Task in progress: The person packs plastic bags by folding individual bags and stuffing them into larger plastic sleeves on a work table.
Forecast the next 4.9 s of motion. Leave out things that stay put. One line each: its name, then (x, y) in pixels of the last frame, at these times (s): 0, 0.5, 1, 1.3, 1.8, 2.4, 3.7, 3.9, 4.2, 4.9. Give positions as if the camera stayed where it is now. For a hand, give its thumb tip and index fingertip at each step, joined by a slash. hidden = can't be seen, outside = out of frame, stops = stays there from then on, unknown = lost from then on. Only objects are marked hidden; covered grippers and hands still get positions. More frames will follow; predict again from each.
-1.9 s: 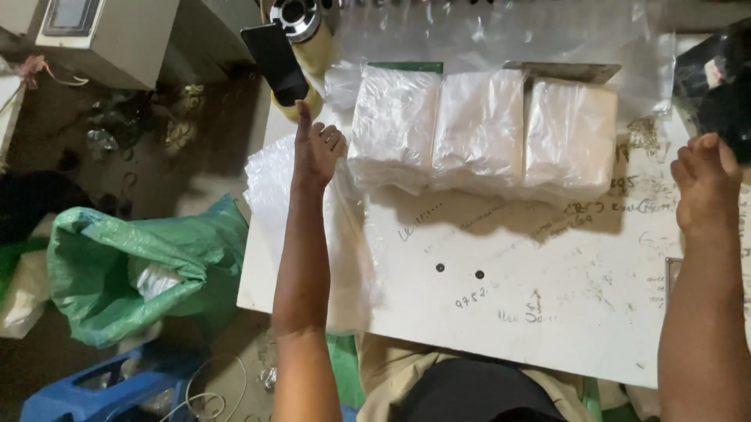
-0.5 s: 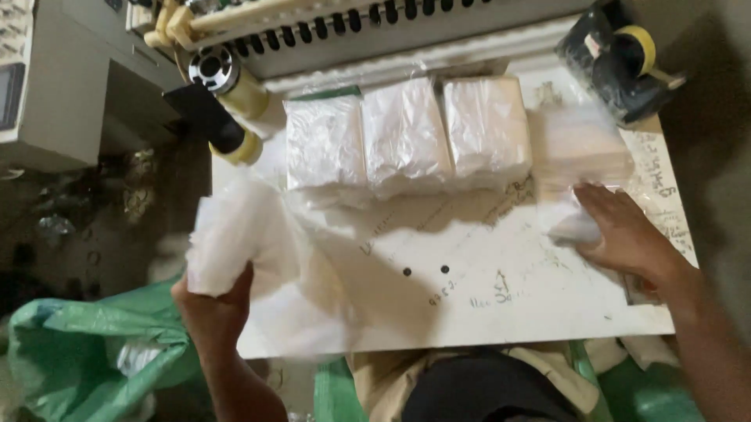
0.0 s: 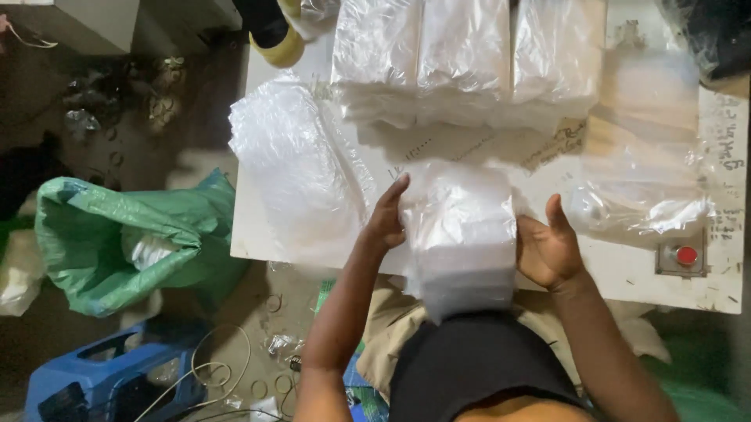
bundle of clear plastic bags: (460, 234) (515, 139) (470, 199) (464, 206) (462, 208) (513, 221) (489, 215) (515, 215) (505, 189) (446, 173)
clear plastic sleeve: hidden hidden hidden hidden hidden (336, 200) (507, 178) (502, 162) (497, 177) (468, 191)
left hand: (410, 184)/(430, 193) (466, 193)/(455, 179) (445, 214)/(439, 218) (426, 182)/(399, 169) (461, 229)/(449, 205) (381, 216)/(391, 204) (449, 216)/(454, 204) (448, 212)/(465, 193) (478, 228)/(484, 223) (535, 289)/(540, 286)
right hand: (561, 196)/(483, 206) (515, 193)/(519, 162) (491, 264)/(528, 193) (476, 234)/(467, 200) (488, 237)/(470, 226) (531, 238)/(532, 223) (506, 246)/(496, 230) (511, 219)/(506, 200) (516, 206)/(520, 203) (482, 167)/(456, 175)

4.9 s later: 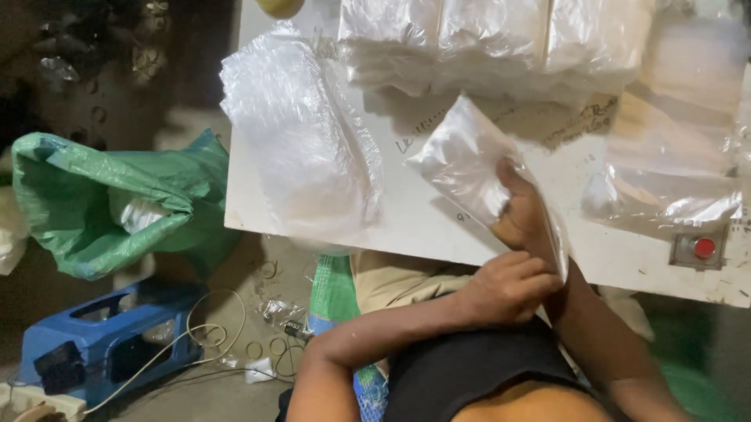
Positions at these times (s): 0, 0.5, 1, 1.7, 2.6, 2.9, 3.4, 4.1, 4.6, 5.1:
bundle of clear plastic bags: (467, 158) (460, 202) (457, 185) (457, 185) (457, 185) (457, 185) (457, 185) hidden hidden hidden
bundle of clear plastic bags: (675, 135) (675, 135) (675, 135) (675, 135) (636, 273) (518, 329) (495, 333) (450, 188) (470, 196) (464, 196)
clear plastic sleeve: (493, 182) (482, 204) (487, 184) (487, 184) (487, 184) (487, 184) (487, 184) hidden hidden hidden
left hand: (552, 287)/(557, 284) (483, 207)/(454, 151) (439, 189)/(429, 152) (427, 194)/(414, 163) (581, 265)/(563, 235) (484, 300)/(499, 305) (469, 272)/(484, 286) (436, 195)/(402, 162) (463, 197)/(458, 158) (447, 197)/(396, 155)
right hand: (505, 151)/(474, 158) (509, 178)/(490, 178) (403, 210)/(418, 148) (608, 153)/(610, 122) (630, 288)/(638, 247) (602, 361)/(515, 283) (606, 385)/(480, 282) (465, 209)/(492, 170) (457, 193)/(480, 150) (480, 208)/(479, 192)

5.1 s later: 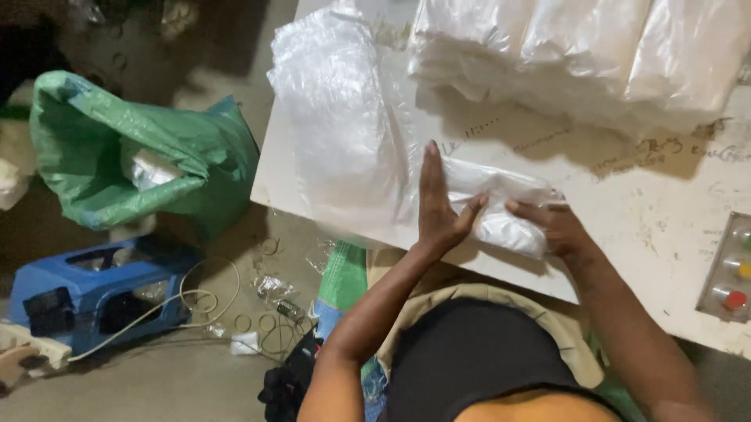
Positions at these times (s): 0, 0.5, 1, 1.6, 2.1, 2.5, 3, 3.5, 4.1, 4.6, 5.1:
bundle of clear plastic bags: (499, 205) (513, 238) (705, 247) (590, 258) (534, 241) (584, 232) (572, 205) (535, 160) (536, 207) (526, 209) (517, 271)
clear plastic sleeve: hidden (344, 143) (529, 211) (527, 201) (517, 203) (571, 202) (553, 175) (559, 190) (560, 213) (536, 207) (518, 265)
left hand: (487, 203)/(442, 152) (359, 194)/(348, 195) (512, 188)/(514, 200) (475, 198)/(471, 207) (487, 226)/(477, 224) (501, 220)/(496, 219) (545, 218)/(547, 212) (608, 331)/(612, 318) (504, 212)/(522, 180) (508, 222)/(512, 187) (528, 235)/(518, 211)
right hand: (512, 219)/(511, 203) (535, 279)/(518, 222) (698, 262)/(709, 258) (598, 282)/(591, 241) (529, 259)/(554, 206) (585, 246)/(582, 208) (573, 219)/(579, 211) (541, 211)/(538, 204) (549, 199)/(548, 153) (536, 199)/(561, 164) (552, 227)/(546, 219)

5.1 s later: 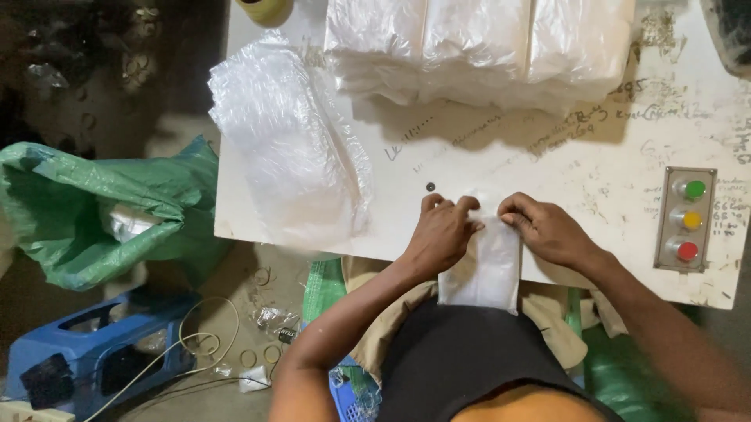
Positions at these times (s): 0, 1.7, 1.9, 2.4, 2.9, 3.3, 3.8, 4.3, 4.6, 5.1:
bundle of clear plastic bags: (481, 264) (445, 205) (495, 209) (617, 57) (569, 9) (574, 16) stops
clear plastic sleeve: (481, 258) (449, 206) (495, 209) (617, 57) (569, 9) (574, 16) stops
left hand: (485, 227)/(473, 206) (484, 221)/(487, 219) (488, 219)/(489, 219) outside outside (406, 201)/(402, 184) (243, 9)/(276, 48) outside outside outside
right hand: (505, 215)/(500, 209) (514, 192)/(517, 208) (495, 216)/(497, 242) (643, 51)/(652, 22) outside outside (703, 6)/(698, 21) outside outside outside

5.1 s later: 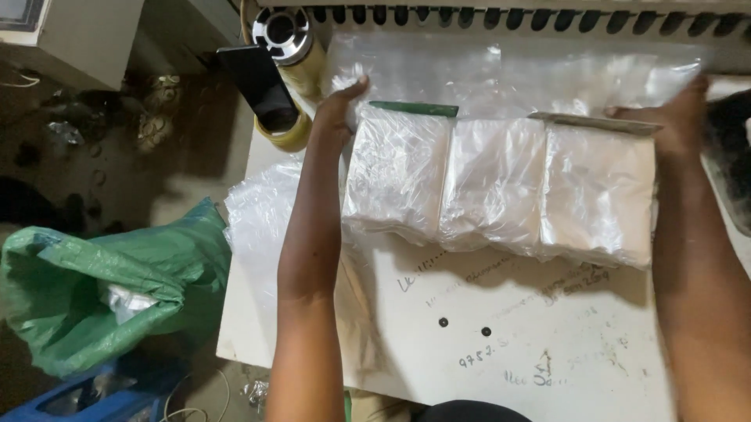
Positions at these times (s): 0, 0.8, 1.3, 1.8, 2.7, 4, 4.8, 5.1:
bundle of clear plastic bags: (422, 73) (332, 331) (470, 359) (531, 369) (477, 355) (623, 414) (487, 382) (503, 373)
bundle of clear plastic bags: (616, 80) (674, 276) (671, 306) stops
clear plastic sleeve: hidden hidden hidden hidden hidden (497, 376) (499, 368) (514, 353)
left hand: (369, 78)/(364, 82) (338, 348)/(321, 307) (397, 290)/(426, 312) (475, 360)/(470, 343) (463, 363)/(451, 334) (429, 322)/(476, 341) (453, 353)/(442, 358) (457, 346)/(458, 348)
right hand: (610, 109)/(690, 72) (608, 370)/(630, 292) (581, 337)/(498, 324) (539, 342)/(528, 321) (483, 364)/(477, 335) outside/(644, 410) (502, 385)/(499, 347) (513, 380)/(511, 357)

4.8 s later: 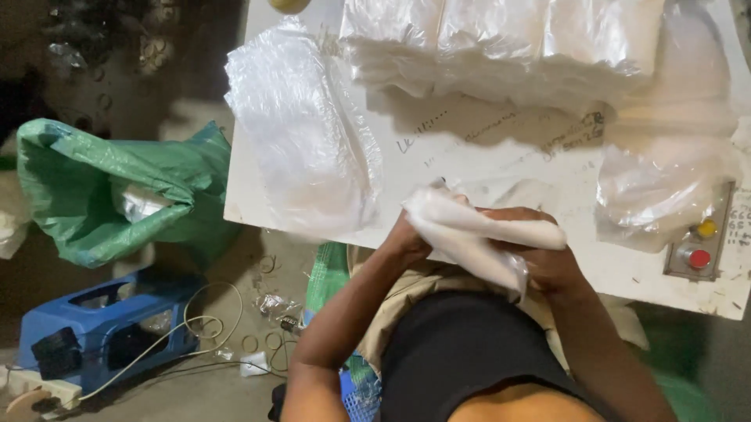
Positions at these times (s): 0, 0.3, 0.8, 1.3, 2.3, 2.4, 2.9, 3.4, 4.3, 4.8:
bundle of clear plastic bags: (481, 229) (496, 212) (491, 170) (441, 172) (442, 187) (442, 187) (442, 187) (442, 187) (442, 187) hidden
bundle of clear plastic bags: (669, 135) (669, 135) (669, 135) (669, 135) (669, 135) (669, 135) (641, 144) (603, 327) (462, 295) (443, 193)
clear plastic sleeve: (493, 199) (508, 187) (501, 166) (459, 186) (491, 181) stops
left hand: (450, 206)/(439, 210) (455, 202)/(455, 201) (523, 246)/(521, 239) (491, 232)/(502, 206) (423, 185)/(416, 153) (411, 189)/(402, 161) (417, 195)/(408, 176) (529, 299)/(536, 300) (404, 231)/(484, 264) (429, 200)/(398, 175)
right hand: (495, 234)/(495, 203) (506, 224)/(506, 202) (524, 180)/(510, 186) (477, 154)/(456, 156) (489, 187)/(493, 143) (600, 156)/(590, 130) (675, 99)/(678, 113) (617, 335)/(578, 297) (509, 305)/(487, 258) (467, 202)/(490, 173)

